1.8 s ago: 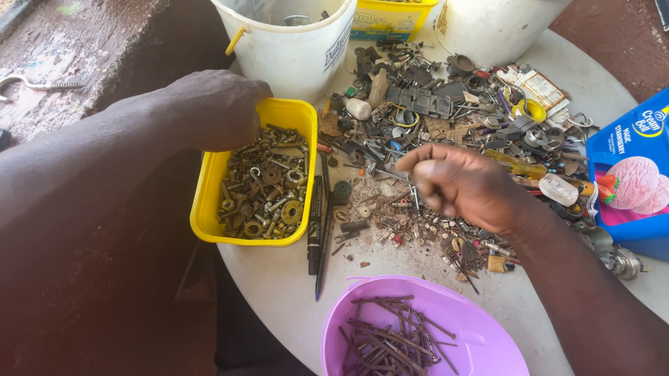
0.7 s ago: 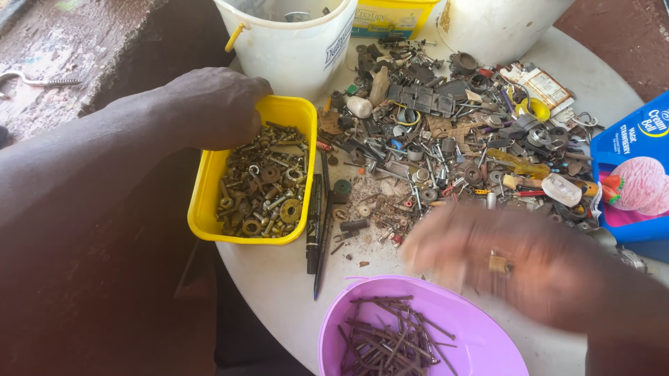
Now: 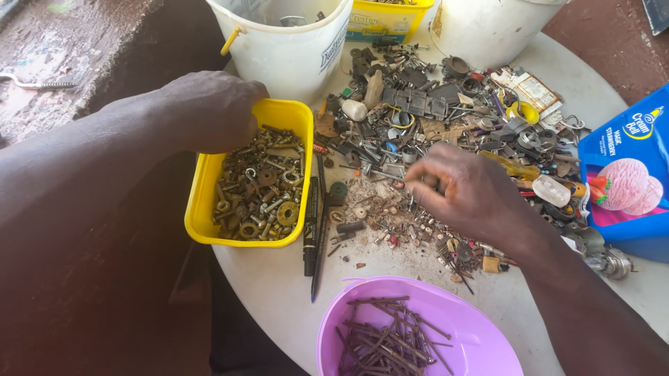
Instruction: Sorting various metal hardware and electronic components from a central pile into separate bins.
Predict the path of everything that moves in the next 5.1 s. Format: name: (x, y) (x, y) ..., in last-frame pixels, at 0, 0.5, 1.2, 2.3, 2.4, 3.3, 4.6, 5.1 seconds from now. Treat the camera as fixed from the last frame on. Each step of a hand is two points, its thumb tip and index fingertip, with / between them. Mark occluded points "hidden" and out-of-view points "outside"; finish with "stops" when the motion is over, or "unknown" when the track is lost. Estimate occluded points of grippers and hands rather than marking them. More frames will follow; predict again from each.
left hand: (248, 121)/(257, 110) (248, 119)/(259, 107) (248, 122)/(255, 110) (247, 122)/(258, 102) (249, 123)/(256, 105) (225, 115)/(263, 103) (242, 108)/(261, 105) (242, 107)/(259, 104)
right hand: (411, 187)/(410, 185) (388, 245)/(391, 230) (403, 226)/(404, 231) (396, 221)/(402, 223) (396, 221)/(405, 223) (396, 196)/(388, 189) (423, 166)/(409, 168) (419, 170)/(417, 176)

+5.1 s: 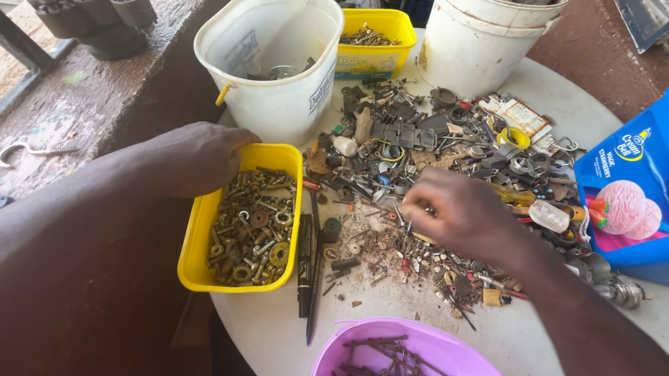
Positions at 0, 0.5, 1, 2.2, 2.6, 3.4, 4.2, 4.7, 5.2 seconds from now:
bunch of metal screws and bolts: hidden hidden hidden hidden hidden (423, 222) hidden hidden (461, 195)
right hand: (411, 205)/(410, 211) (434, 209)/(436, 210) (437, 299)/(422, 301) (423, 260)/(406, 249) (367, 205)/(356, 196) (414, 226)/(403, 228) (387, 210)/(378, 208) (381, 212)/(377, 216) (447, 178)/(431, 170)

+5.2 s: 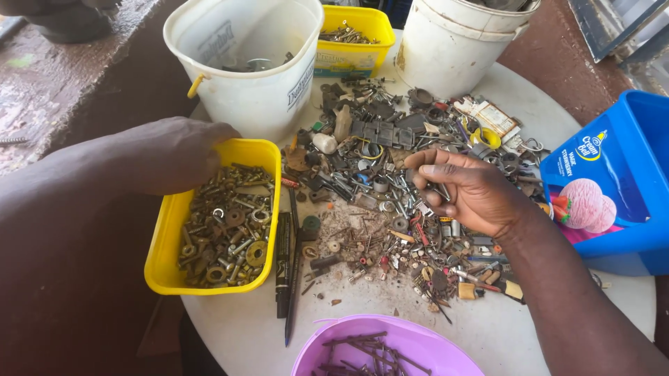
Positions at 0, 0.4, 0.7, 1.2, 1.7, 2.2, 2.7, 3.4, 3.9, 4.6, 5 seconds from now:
bunch of metal screws and bolts: (439, 190) (435, 192) (432, 193) (427, 195) (425, 191) (394, 214) (385, 215) (420, 186) (387, 176) (374, 181) hidden
right hand: (425, 173)/(410, 166) (398, 203)/(398, 209) (397, 228)/(397, 224) (426, 184)/(417, 186) (424, 166)/(394, 174) (382, 222)/(377, 224) (386, 219)/(382, 214) (412, 187)/(400, 171) (379, 182)/(369, 180) (359, 198)/(361, 198) (376, 176)/(371, 181)

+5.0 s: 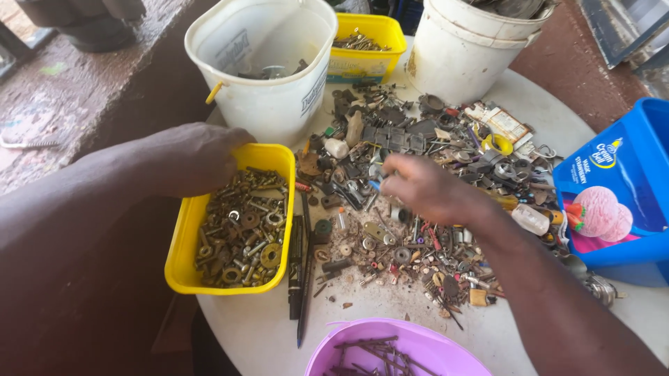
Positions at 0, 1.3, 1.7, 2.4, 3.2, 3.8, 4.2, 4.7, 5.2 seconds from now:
bunch of metal screws and bolts: hidden (400, 169) (388, 182) (387, 183) (387, 174) (415, 175) (419, 176) (415, 189) (431, 175)
right hand: (388, 184)/(383, 188) (382, 178)/(377, 184) (369, 191)/(371, 191) (379, 178)/(379, 184) (378, 165)/(385, 180) (396, 158)/(379, 168) (408, 141)/(391, 174) (390, 195)/(398, 207) (416, 194)/(416, 200)

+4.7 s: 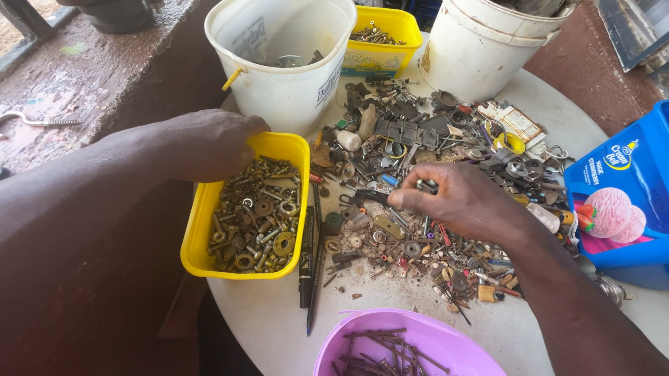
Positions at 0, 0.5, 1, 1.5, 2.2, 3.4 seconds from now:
bunch of metal screws and bolts: (426, 186) (443, 172) (595, 150) hidden hidden hidden
right hand: (401, 191)/(408, 204) (427, 191)/(427, 197) (584, 149)/(561, 139) (643, 140)/(642, 127) (422, 192)/(433, 195) (439, 182)/(426, 170)

